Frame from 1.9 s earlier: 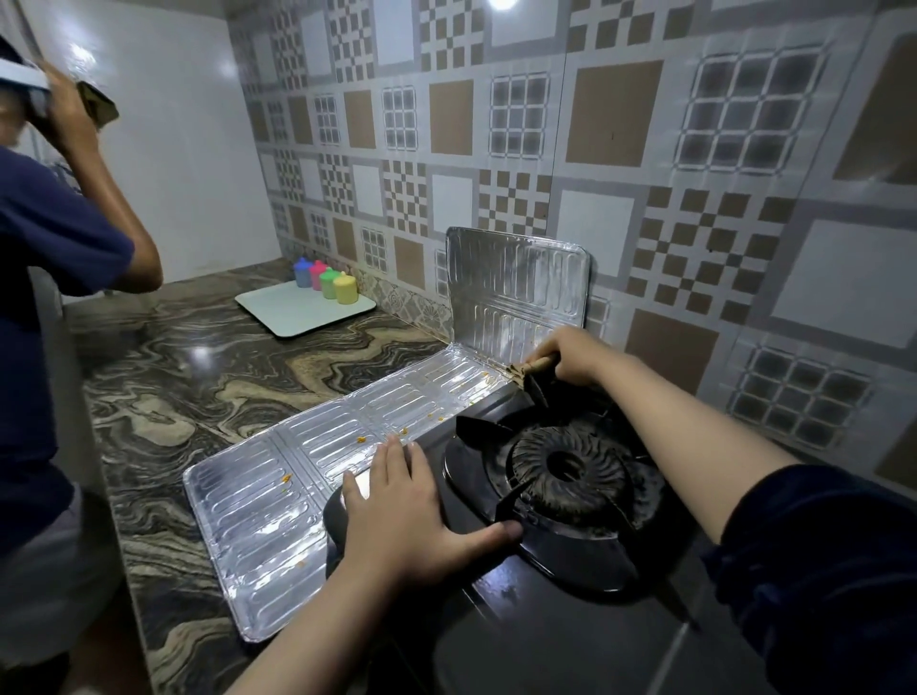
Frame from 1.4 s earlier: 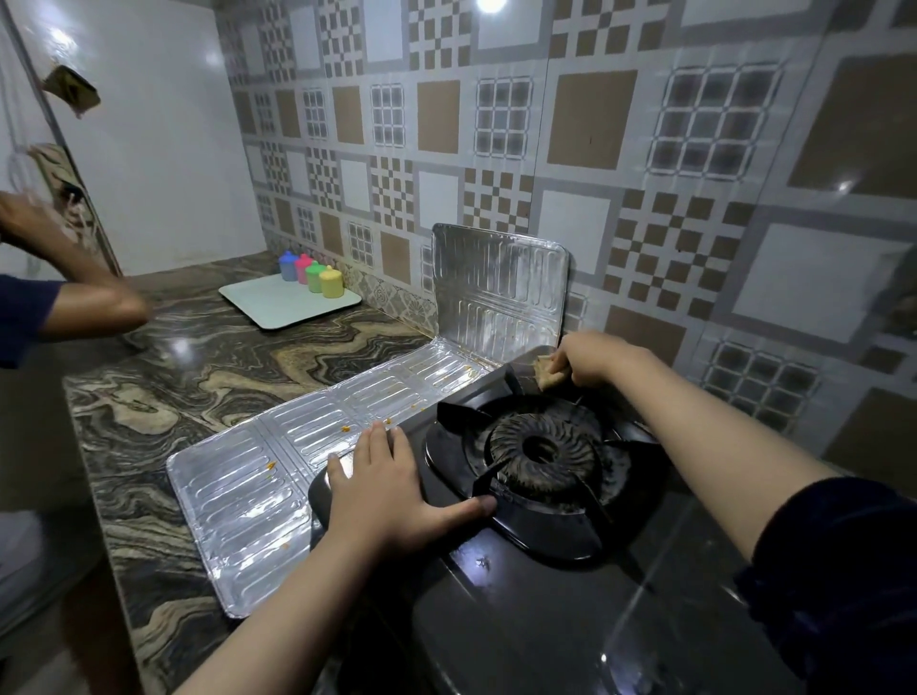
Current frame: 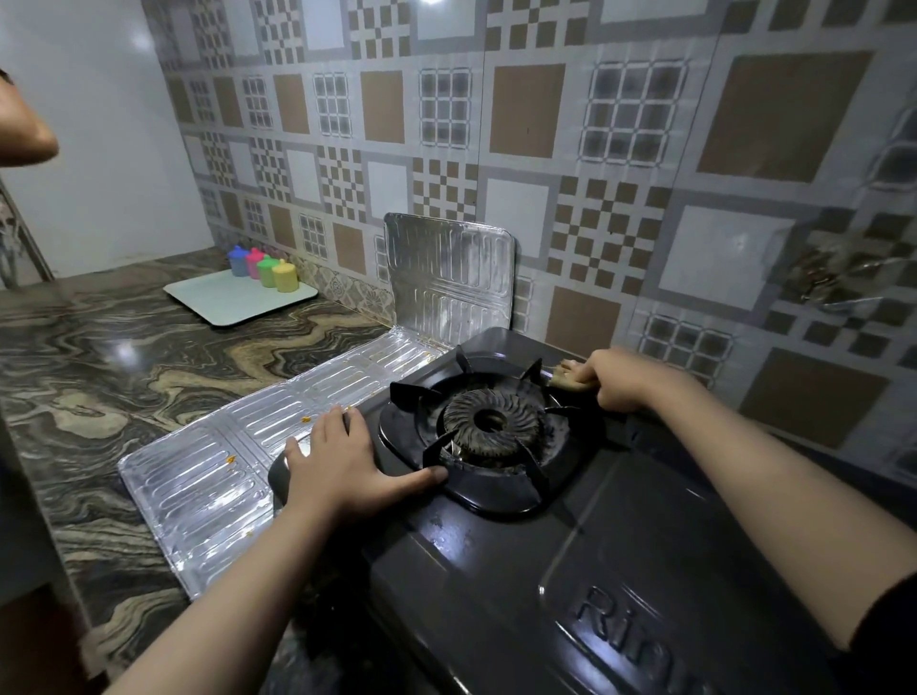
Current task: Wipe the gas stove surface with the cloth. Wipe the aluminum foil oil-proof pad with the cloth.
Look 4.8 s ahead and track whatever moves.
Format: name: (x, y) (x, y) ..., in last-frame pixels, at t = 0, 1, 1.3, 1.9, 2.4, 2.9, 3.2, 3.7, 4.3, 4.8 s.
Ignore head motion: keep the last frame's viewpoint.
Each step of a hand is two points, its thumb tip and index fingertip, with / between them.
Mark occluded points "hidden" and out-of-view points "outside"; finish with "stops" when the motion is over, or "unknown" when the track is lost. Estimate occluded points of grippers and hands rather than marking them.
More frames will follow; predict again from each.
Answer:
brown cloth: (569, 378) (633, 457) (483, 382) (150, 407) (174, 461) (198, 530) (230, 566) (164, 430) (181, 487) (213, 552)
aluminum foil oil-proof pad: (344, 390) (344, 390) (344, 390) (344, 390) (334, 406) (333, 412) (334, 413) (317, 431) stops
left hand: (444, 474)/(357, 405) (450, 478)/(362, 417) (384, 450)/(348, 428) (160, 514)/(131, 451) (163, 519)/(131, 454) (164, 517)/(132, 454) (164, 519)/(130, 456) (128, 555)/(116, 470) (148, 566)/(124, 476) (151, 567)/(139, 500)
right hand: (615, 389)/(604, 395) (674, 455)/(636, 466) (490, 356)/(469, 365) (183, 414)/(172, 414) (200, 473)/(184, 454) (236, 502)/(202, 529) (258, 533)/(242, 562) (183, 426)/(162, 432) (213, 493)/(186, 481) (242, 522)/(216, 556)

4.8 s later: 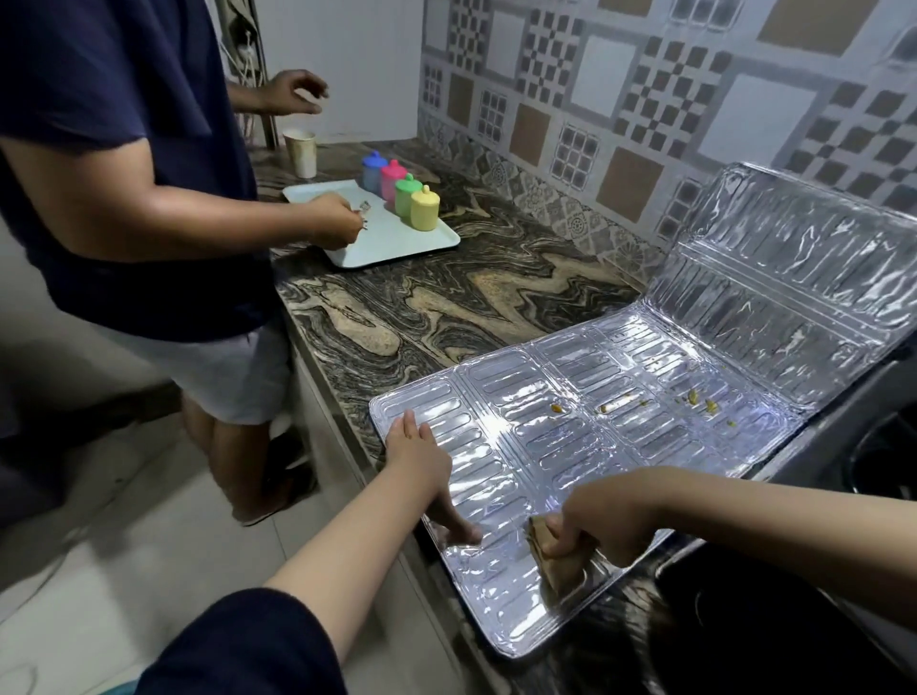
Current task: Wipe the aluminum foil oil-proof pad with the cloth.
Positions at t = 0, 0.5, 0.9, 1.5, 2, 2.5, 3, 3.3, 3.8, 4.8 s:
brown cloth: (559, 556) (571, 496) (454, 392) (474, 429) (526, 494) (610, 577) (453, 390) (459, 410) (553, 522) (457, 358)
aluminum foil oil-proof pad: (616, 426) (612, 430) (606, 427) (606, 440) (597, 441) (593, 441) (571, 444) (572, 447) (564, 450) (534, 460)
left hand: (478, 540)/(429, 441) (462, 553)/(410, 422) (458, 557)/(396, 433) (519, 554)/(436, 432) (516, 555)/(437, 430) (517, 563)/(432, 437) (496, 550)/(418, 424) (502, 552)/(428, 425) (507, 553)/(427, 426) (515, 538)/(438, 420)
right hand: (608, 541)/(552, 556) (595, 462)/(556, 487) (492, 415)/(446, 372) (506, 459)/(461, 408) (573, 486)/(512, 487) (628, 518)/(607, 555) (485, 409)/(444, 367) (499, 435)/(448, 388) (609, 505)/(536, 518) (483, 376)/(452, 344)

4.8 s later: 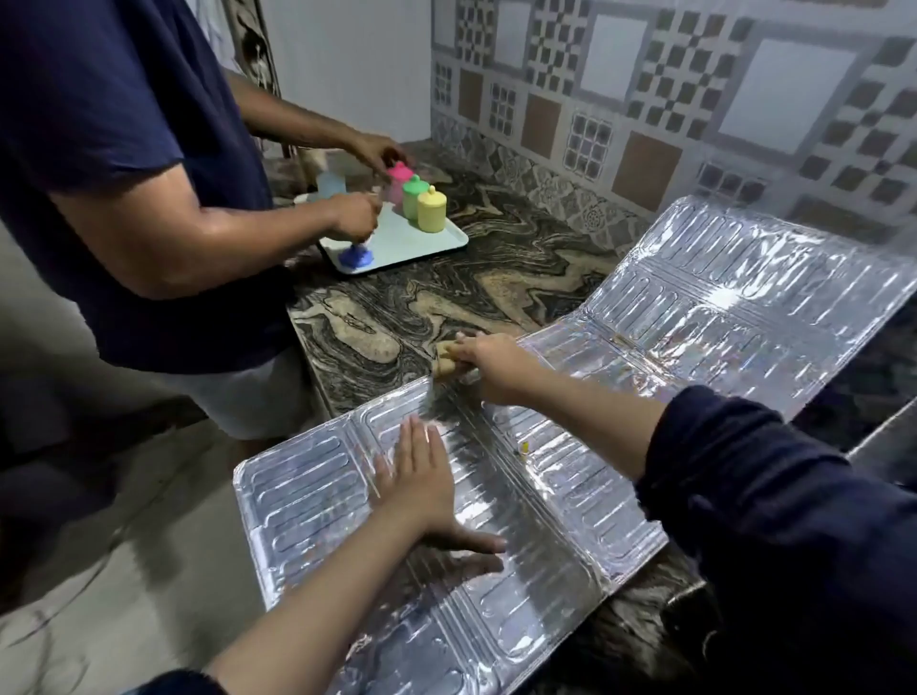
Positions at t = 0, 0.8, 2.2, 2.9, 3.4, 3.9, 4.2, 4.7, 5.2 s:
brown cloth: (451, 363) (525, 471) (461, 356) (496, 426) (564, 522) (624, 551) (584, 439) (477, 372) (473, 359)
aluminum foil oil-proof pad: (533, 470) (525, 473) (470, 478) (458, 476) (456, 485) (453, 486) (445, 488) (435, 491) (435, 486)
left hand: (505, 556)/(430, 428) (509, 556)/(429, 431) (504, 513)/(443, 403) (508, 508)/(438, 404) (509, 508)/(436, 405) (509, 508)/(436, 405) (496, 516)/(426, 411) (482, 521)/(417, 414) (478, 517)/(418, 411)
right hand: (479, 381)/(447, 348) (567, 484)/(506, 459) (497, 376)/(465, 341) (536, 449)/(490, 417) (608, 502)/(555, 515) (635, 503)/(616, 536) (597, 414)/(570, 418) (491, 391)/(493, 370) (463, 393)/(485, 339)

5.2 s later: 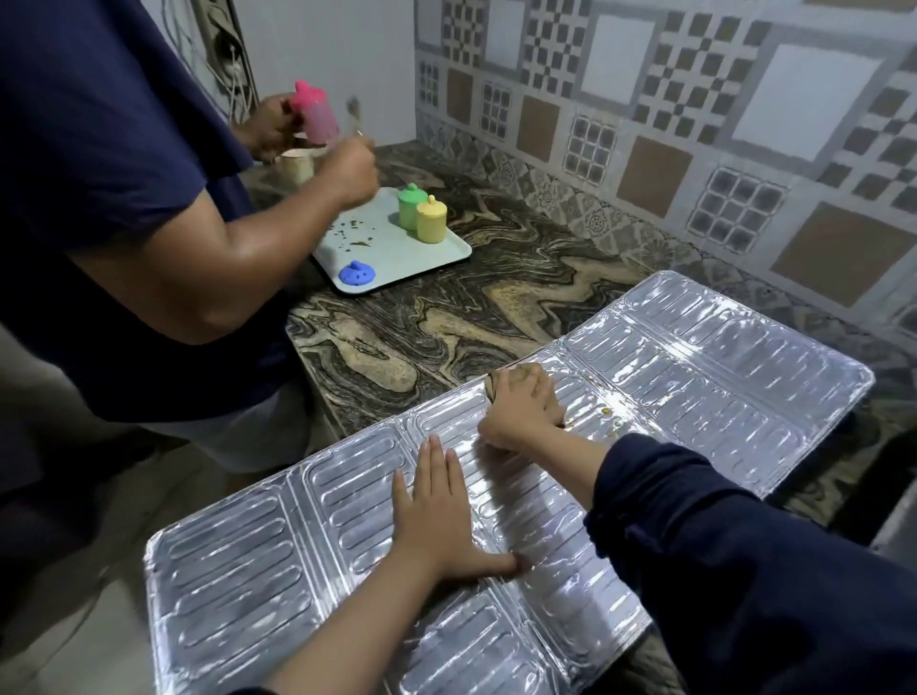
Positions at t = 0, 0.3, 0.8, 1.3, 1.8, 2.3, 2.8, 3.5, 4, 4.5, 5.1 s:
brown cloth: (497, 384) (498, 390) (523, 414) (631, 511) (705, 563) (524, 405) (483, 440) (560, 545) (603, 586) (563, 382) (524, 407)
aluminum foil oil-proof pad: (476, 530) (473, 534) (482, 534) (480, 539) (478, 539) (488, 531) (469, 522) (477, 522) (484, 522) (494, 534) (489, 543)
left hand: (527, 563)/(447, 446) (531, 564)/(448, 442) (556, 546)/(475, 424) (564, 547)/(474, 424) (566, 552)/(473, 429) (495, 592)/(427, 446) (490, 586)/(423, 445) (493, 582)/(420, 445) (492, 585)/(421, 446) (528, 535)/(444, 430) (567, 523)/(490, 431)
right hand: (490, 422)/(507, 362) (502, 430)/(502, 376) (547, 419)/(528, 406) (683, 534)/(660, 528) (724, 539)/(681, 573) (530, 413)/(493, 402) (526, 468)/(477, 419) (598, 557)/(567, 542) (638, 558)/(609, 592) (566, 381)/(554, 390) (563, 434)/(522, 384)

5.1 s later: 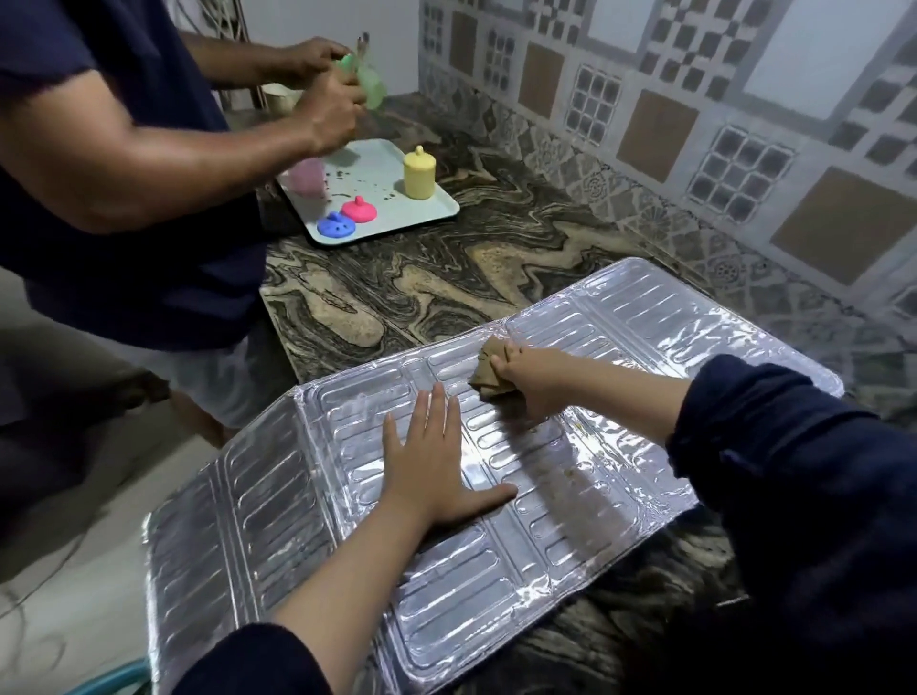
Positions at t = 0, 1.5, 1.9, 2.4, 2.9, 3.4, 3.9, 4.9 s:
brown cloth: (491, 370) (458, 354) (446, 350) (484, 401) (582, 529) (590, 431) (485, 341) (622, 525)
aluminum foil oil-proof pad: (437, 502) (376, 511) (366, 504) stops
left hand: (517, 487)/(452, 391) (452, 520)/(391, 409) (490, 451)/(438, 391) (486, 450)/(434, 390) (489, 448)/(433, 390) (489, 448)/(439, 383) (490, 451)/(474, 393) (489, 452)/(469, 391)
right hand: (528, 399)/(492, 346) (489, 382)/(455, 332) (479, 389)/(447, 327) (517, 425)/(482, 383) (633, 567)/(614, 539) (601, 402)/(566, 435) (507, 372)/(483, 327) (674, 528)/(633, 532)

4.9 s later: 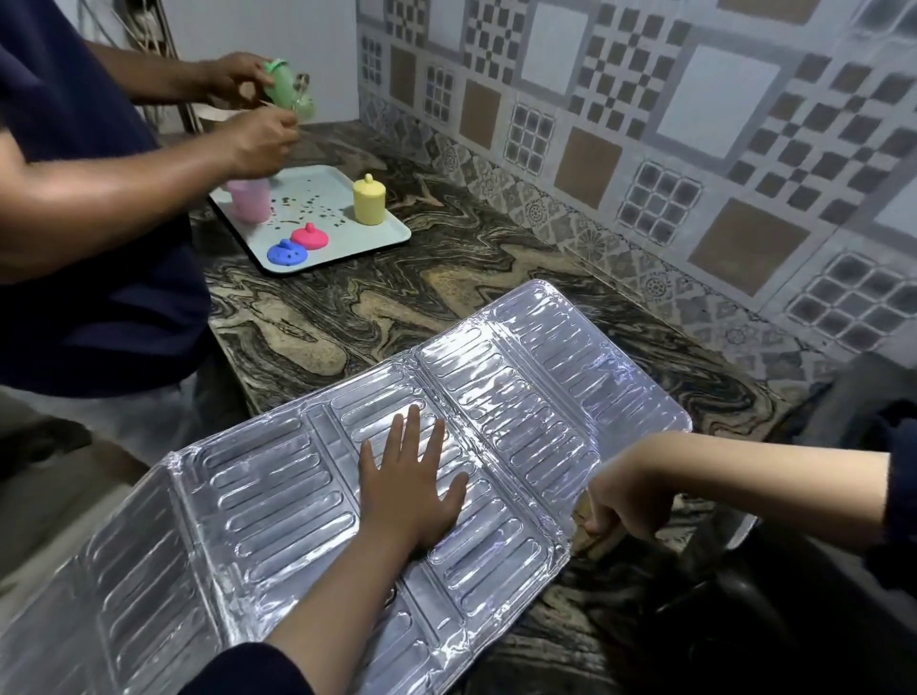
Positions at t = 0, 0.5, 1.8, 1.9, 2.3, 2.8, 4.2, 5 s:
brown cloth: (590, 526) (572, 385) (629, 498) (643, 481) (465, 386) (493, 359) (604, 364) (599, 340)
aluminum foil oil-proof pad: (340, 530) (341, 519) (343, 538) (341, 538) (340, 534) (340, 528) (364, 508) (420, 459)
left hand: (464, 470)/(438, 412) (466, 471)/(440, 413) (464, 469)/(436, 413) (465, 468)/(437, 413) (467, 470)/(439, 414) (464, 468)/(436, 412) (480, 447)/(453, 396) (563, 337)/(558, 354)
right hand: (637, 522)/(600, 531) (567, 376)/(570, 400) (666, 470)/(643, 499) (668, 452)/(644, 487) (498, 404)/(454, 374) (522, 386)/(491, 347) (644, 354)/(635, 353) (624, 327)/(605, 334)

